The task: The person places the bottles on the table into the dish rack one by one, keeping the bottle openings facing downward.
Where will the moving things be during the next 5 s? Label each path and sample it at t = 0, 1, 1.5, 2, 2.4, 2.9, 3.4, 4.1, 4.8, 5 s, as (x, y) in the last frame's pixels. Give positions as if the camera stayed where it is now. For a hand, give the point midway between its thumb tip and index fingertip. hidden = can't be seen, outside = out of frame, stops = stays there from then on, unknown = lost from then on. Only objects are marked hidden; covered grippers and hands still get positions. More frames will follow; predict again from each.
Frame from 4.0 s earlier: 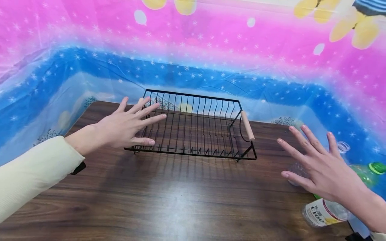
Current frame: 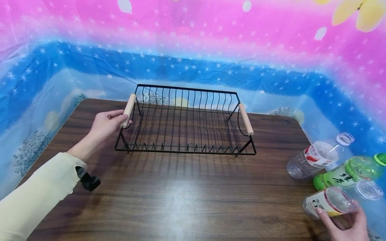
clear bottle with white and yellow C100 label: (339, 200) (335, 199) (335, 199) (341, 198) (353, 194) (356, 188) (345, 179) (316, 163) (294, 156) (288, 154)
right hand: (325, 196) (321, 195) (323, 196) (329, 194) (345, 190) (349, 182) (335, 171) (307, 158) (287, 153) (282, 151)

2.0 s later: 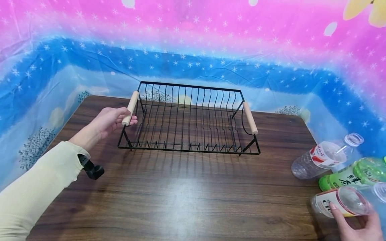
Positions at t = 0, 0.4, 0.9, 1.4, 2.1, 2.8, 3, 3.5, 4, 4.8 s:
clear bottle with white and yellow C100 label: (350, 202) (363, 197) (367, 190) (355, 180) (329, 163) (310, 154) (304, 153) (291, 148) (272, 143) (246, 138)
right hand: (336, 196) (353, 192) (357, 184) (342, 173) (314, 159) (292, 153) (287, 152) (275, 150) (260, 145) (237, 142)

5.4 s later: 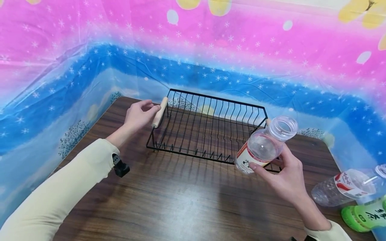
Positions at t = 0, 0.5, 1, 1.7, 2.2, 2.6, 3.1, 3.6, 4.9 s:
clear bottle with white and yellow C100 label: (262, 147) (254, 146) (245, 146) (240, 146) (234, 146) (229, 147) (228, 147) (226, 148) (227, 122)
left hand: (154, 103) (166, 94) (181, 96) (205, 105) (227, 120) (239, 127) (235, 139) (227, 140) (213, 115)
right hand: (251, 150) (243, 149) (235, 151) (230, 151) (226, 151) (221, 150) (220, 149) (218, 150) (245, 132)

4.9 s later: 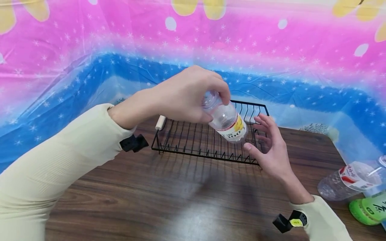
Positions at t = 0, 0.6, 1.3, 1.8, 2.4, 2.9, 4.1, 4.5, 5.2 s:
clear bottle with white and yellow C100 label: (226, 119) (223, 102) (216, 100) (214, 102) (218, 109) (222, 112) (241, 103) (245, 100) (245, 99)
left hand: (211, 113) (203, 103) (192, 110) (190, 116) (193, 127) (197, 131) (170, 105) (162, 102) (159, 108)
right hand: (245, 129) (250, 123) (238, 116) (229, 107) (228, 101) (228, 101) (245, 93) (248, 89) (246, 88)

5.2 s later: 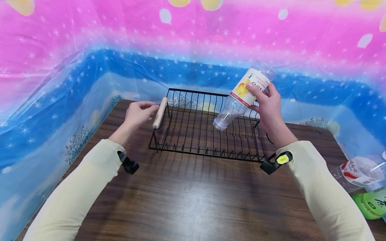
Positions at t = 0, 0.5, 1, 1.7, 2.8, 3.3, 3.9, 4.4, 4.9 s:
clear bottle with white and yellow C100 label: (244, 95) (238, 95) (230, 94) (224, 96) (219, 100) (217, 103) stops
left hand: (156, 106) (158, 108) (159, 109) (164, 112) stops
right hand: (245, 83) (237, 83) (229, 84) (223, 85) (217, 89) (214, 92) (212, 93) stops

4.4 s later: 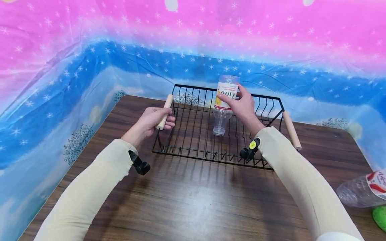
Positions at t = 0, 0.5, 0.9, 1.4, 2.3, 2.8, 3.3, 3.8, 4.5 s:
right hand: (220, 90) (220, 91) (219, 93) (219, 94) (229, 85) (238, 81) (255, 81) (275, 84) (310, 91)

